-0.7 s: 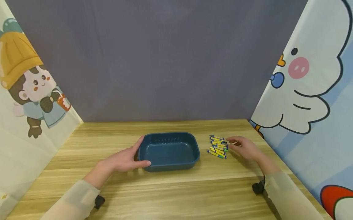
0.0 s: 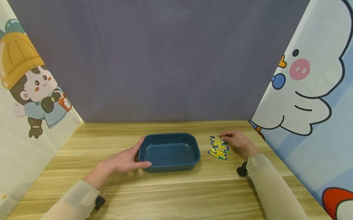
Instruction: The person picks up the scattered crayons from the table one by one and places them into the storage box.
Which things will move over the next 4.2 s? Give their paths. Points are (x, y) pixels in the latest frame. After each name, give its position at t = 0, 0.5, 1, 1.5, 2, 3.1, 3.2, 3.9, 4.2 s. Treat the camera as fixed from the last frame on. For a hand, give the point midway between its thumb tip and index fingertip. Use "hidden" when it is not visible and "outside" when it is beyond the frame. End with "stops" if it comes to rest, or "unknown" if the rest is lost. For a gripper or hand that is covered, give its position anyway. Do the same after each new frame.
yellow-wrapped crayon with dark tip: (216, 137) (219, 138) (220, 137) (212, 132) (191, 133) (156, 140) (155, 141) (155, 150) (155, 149)
right hand: (223, 137) (226, 137) (226, 138) (218, 134) (196, 134) (160, 140) (159, 141) (158, 151) (159, 150)

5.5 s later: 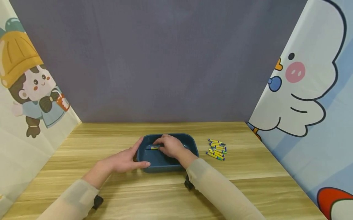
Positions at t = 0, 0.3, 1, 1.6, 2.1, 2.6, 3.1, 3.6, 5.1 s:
yellow-wrapped crayon with yellow tip: (215, 141) (215, 141) (215, 141) (215, 141) (217, 141) (219, 140) (219, 139) (209, 132) (154, 145)
right hand: (157, 147) (157, 142) (199, 127) (217, 139) (220, 140) (224, 140) (223, 140) (213, 134) (156, 146)

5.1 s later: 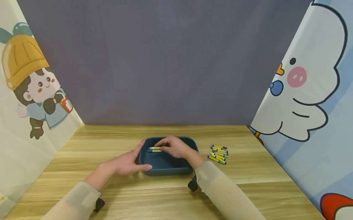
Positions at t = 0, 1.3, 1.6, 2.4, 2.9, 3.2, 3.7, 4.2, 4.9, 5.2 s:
yellow-wrapped crayon with blue tip: (218, 147) (218, 147) (218, 147) (218, 147) (218, 147) (219, 147) (223, 145) (222, 145) (203, 137) (185, 141)
right hand: (158, 148) (156, 154) (156, 150) (203, 138) (221, 145) (223, 145) (227, 146) (227, 146) (207, 138) (189, 143)

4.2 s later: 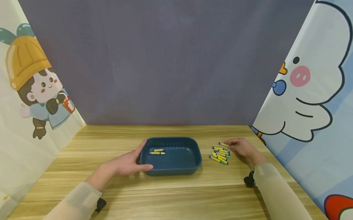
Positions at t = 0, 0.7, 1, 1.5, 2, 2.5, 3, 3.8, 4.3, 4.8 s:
yellow-wrapped crayon with blue tip: (224, 145) (205, 137) (187, 141) (160, 149) (155, 153) (156, 157) stops
right hand: (229, 146) (209, 138) (191, 143) (163, 150) (156, 153) (158, 158) (158, 158) (158, 157) (158, 152) (184, 143)

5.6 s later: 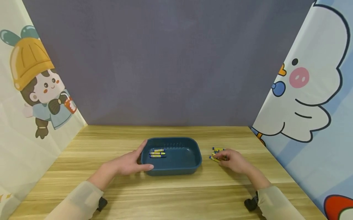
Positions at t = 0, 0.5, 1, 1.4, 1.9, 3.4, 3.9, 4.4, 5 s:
yellow-wrapped crayon with green tip: (216, 159) (216, 160) (214, 164) (215, 159) (211, 149) (158, 151) (157, 156) stops
right hand: (218, 162) (219, 164) (218, 166) (219, 161) (214, 151) (159, 153) (158, 157) stops

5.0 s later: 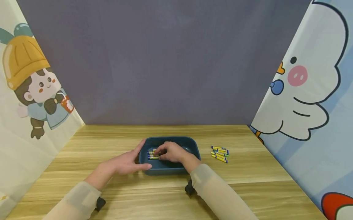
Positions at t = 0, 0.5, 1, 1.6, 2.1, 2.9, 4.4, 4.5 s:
yellow-wrapped crayon with blue bands: (218, 148) (218, 148) (218, 148) (217, 146) (217, 147) (219, 147) (169, 148) (166, 150)
right hand: (157, 158) (167, 147) (210, 142) (222, 148) (222, 149) (222, 148) (172, 149) (169, 150)

